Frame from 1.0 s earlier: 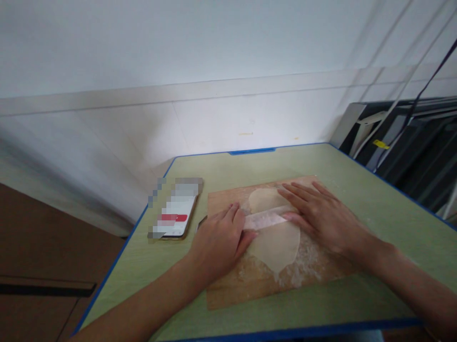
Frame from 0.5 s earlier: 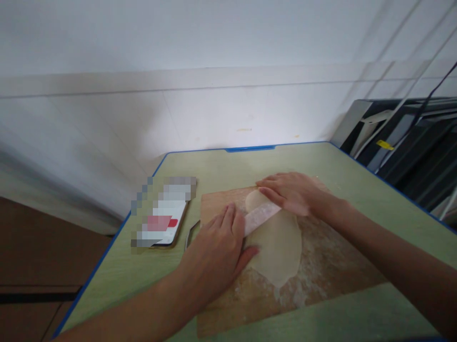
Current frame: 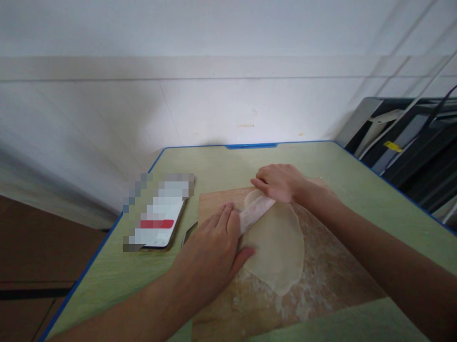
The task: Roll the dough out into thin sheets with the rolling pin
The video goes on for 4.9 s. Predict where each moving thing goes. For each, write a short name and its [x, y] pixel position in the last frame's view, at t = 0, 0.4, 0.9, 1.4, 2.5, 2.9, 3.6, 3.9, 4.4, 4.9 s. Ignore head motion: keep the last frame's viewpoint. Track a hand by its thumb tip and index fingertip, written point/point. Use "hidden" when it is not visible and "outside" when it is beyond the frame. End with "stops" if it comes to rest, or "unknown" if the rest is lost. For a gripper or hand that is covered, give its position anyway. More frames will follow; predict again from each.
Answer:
floury wooden rolling pin: [255, 212] [251, 209] [245, 206] [242, 203] [235, 201] [242, 206] [256, 213] [247, 212] [240, 213] [234, 211]
left hand: [249, 249]/[242, 220] [250, 245]/[241, 216] [247, 248]/[245, 206] [243, 248]/[243, 203] [237, 235]/[238, 202] [248, 256]/[248, 204] [255, 282]/[265, 234] [250, 267]/[259, 222] [243, 260]/[251, 212] [238, 259]/[246, 213]
right hand: [252, 180]/[264, 190] [243, 176]/[253, 182] [226, 174]/[238, 177] [217, 167]/[230, 171] [215, 164]/[224, 167] [231, 170]/[239, 176] [252, 185]/[254, 192] [246, 182]/[249, 190] [233, 180]/[238, 188] [223, 181]/[224, 181]

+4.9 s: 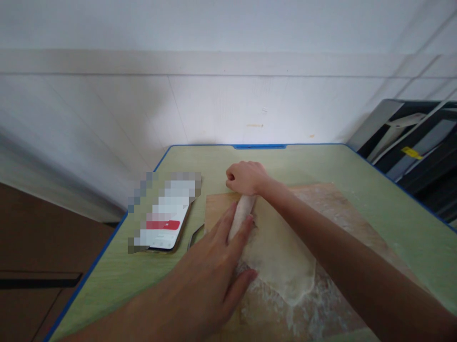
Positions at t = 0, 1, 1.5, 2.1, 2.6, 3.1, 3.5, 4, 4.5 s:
floury wooden rolling pin: [241, 214] [255, 216] [288, 244] [276, 242] [265, 235] [253, 234] [241, 238] [261, 242] [276, 245]
left hand: [246, 266]/[256, 217] [254, 289]/[275, 241] outside/[313, 324] outside/[315, 318] outside/[318, 314] outside/[311, 313] outside/[302, 312] outside/[302, 324] outside
right hand: [230, 181]/[230, 182] [258, 184]/[257, 192] [292, 199]/[279, 193] [253, 195]/[238, 185] [224, 197]/[220, 183] [193, 193]/[202, 185] [177, 190]/[189, 184] [238, 190]/[235, 190] [274, 202]/[258, 188]

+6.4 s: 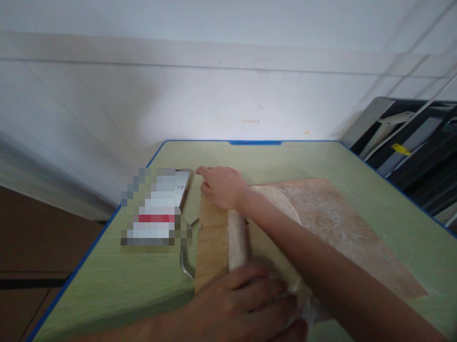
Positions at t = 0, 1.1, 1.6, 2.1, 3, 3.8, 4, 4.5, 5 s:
floury wooden rolling pin: [237, 234] [250, 235] [233, 234] [244, 235] [245, 234] [245, 239] [260, 238] [256, 238] [233, 238]
left hand: outside/[305, 329] outside/[296, 338] unknown
right hand: [204, 185]/[199, 179] [235, 185]/[226, 173] [204, 184]/[201, 177] [225, 188]/[220, 179] [227, 187]/[218, 180] [226, 190]/[221, 186] [270, 202]/[260, 190] [238, 189]/[229, 176] [187, 189]/[185, 184]

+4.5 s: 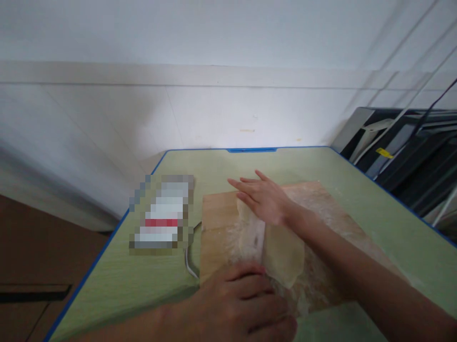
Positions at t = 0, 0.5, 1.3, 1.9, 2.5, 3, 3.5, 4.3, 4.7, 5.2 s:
floury wooden rolling pin: [254, 237] [233, 238] [278, 243] [279, 234] [278, 220] [279, 211] [282, 206] [287, 203] stops
left hand: outside/[296, 336] [286, 341]/[294, 323] [264, 315]/[286, 284] [261, 241]/[256, 206] [258, 193]/[257, 188] [259, 177]/[254, 183] [259, 161]/[257, 169] [262, 153]/[262, 158] [266, 151]/[266, 154] [271, 149]/[270, 151]
right hand: [237, 194]/[228, 182] [189, 196]/[187, 191] [305, 236]/[293, 213] [307, 248]/[302, 218] [302, 238]/[296, 209] [298, 230]/[291, 204] [298, 228]/[288, 199] [299, 226]/[285, 193] [300, 225]/[286, 192] [303, 222]/[287, 188]

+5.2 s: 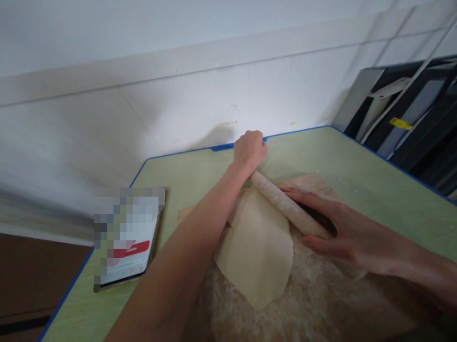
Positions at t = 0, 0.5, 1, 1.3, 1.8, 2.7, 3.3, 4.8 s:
floury wooden rolling pin: [284, 204] [290, 203] [294, 201] [294, 198] [286, 193] [284, 194] [287, 191] [273, 210]
flat sheet of dough: [255, 246] [255, 246] [255, 246] [255, 246] [255, 246] [255, 246] [261, 251] [260, 230]
left hand: [258, 141]/[259, 144] [271, 138]/[272, 137] [280, 131]/[280, 131] [268, 220]/[277, 203] [290, 302]/[297, 252] [265, 266]/[267, 221] [246, 239]/[250, 231] [229, 218]/[238, 195]
right hand: [298, 236]/[275, 192] [303, 231]/[280, 187] [308, 226]/[284, 188] [311, 221]/[288, 195] [310, 222]/[287, 199] [310, 219]/[288, 196] [312, 216]/[291, 191] [313, 220]/[294, 204]

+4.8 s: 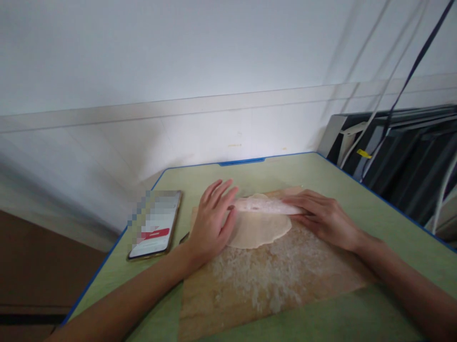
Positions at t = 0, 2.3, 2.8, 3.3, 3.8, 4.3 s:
floury wooden rolling pin: [264, 206] [260, 208] [267, 229] [258, 209] [265, 223] [259, 216]
left hand: [233, 208]/[240, 193] [244, 192]/[241, 186] [247, 229]/[244, 203] [245, 185]/[241, 198] [247, 211]/[244, 202] [244, 196]/[242, 189]
right hand: [293, 216]/[280, 204] [279, 196]/[274, 186] [296, 242]/[287, 209] unknown

